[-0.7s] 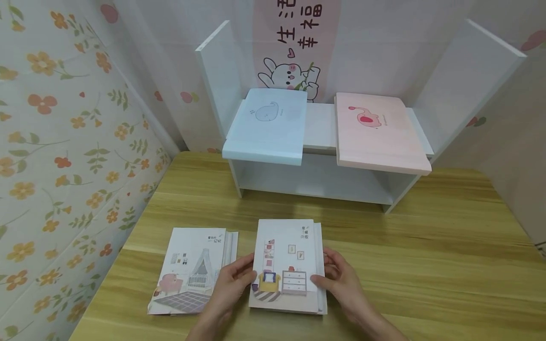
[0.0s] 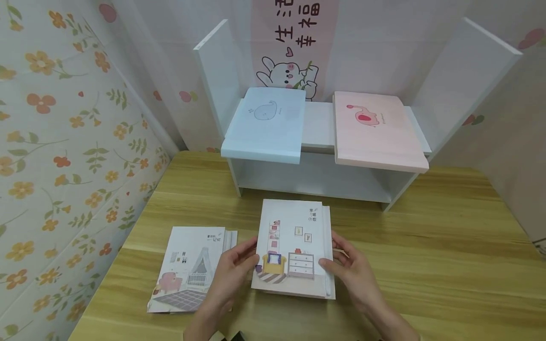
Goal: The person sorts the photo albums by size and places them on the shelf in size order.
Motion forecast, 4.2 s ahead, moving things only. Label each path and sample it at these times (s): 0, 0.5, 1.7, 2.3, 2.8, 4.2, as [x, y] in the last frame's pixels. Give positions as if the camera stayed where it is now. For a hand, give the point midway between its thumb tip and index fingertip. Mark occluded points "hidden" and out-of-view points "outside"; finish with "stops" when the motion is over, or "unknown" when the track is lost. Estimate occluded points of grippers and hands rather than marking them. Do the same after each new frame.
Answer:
stack of white albums with yellow armchair cover: [293, 248] [290, 218] [280, 180] [278, 177] stops
left hand: [261, 247] [260, 218] [253, 172] [253, 165] [257, 163] [260, 164]
right hand: [327, 248] [323, 221] [309, 179] [305, 172] [304, 173] [298, 170]

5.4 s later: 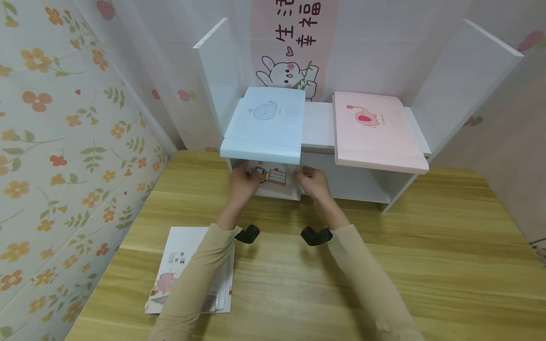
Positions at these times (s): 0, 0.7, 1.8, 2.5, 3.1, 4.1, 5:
stack of white albums with pink sofa and grey rug cover: [183, 266] [183, 266] [183, 266] [183, 266] [183, 266] [194, 266] [198, 263]
left hand: [256, 165] [250, 182] [216, 224] [176, 259] [156, 288] [164, 298] [166, 298]
right hand: [302, 170] [296, 185] [275, 216] [249, 253] [237, 283] [227, 286] [232, 280]

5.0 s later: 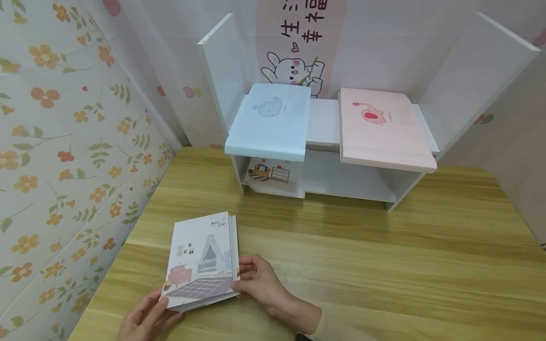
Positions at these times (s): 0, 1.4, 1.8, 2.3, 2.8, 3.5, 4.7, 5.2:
stack of white albums with pink sofa and grey rug cover: [201, 260] [264, 235] [284, 229] [308, 219] [328, 215] [344, 199] [347, 188] [346, 183]
left hand: [171, 294] [230, 263] [251, 252] [275, 240] [295, 235] [314, 215] [324, 202] [321, 200]
right hand: [236, 277] [298, 263] [318, 260] [341, 255] [361, 250] [376, 230] [376, 215] [377, 211]

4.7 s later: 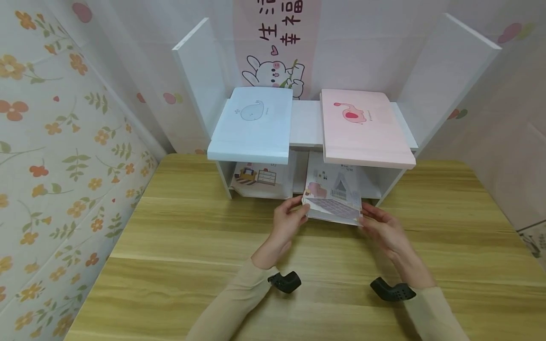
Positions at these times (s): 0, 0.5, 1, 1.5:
stack of white albums with pink sofa and grey rug cover: [333, 188] [332, 182] [329, 180] [328, 177]
right hand: [362, 212] [362, 208] [360, 204] [358, 202]

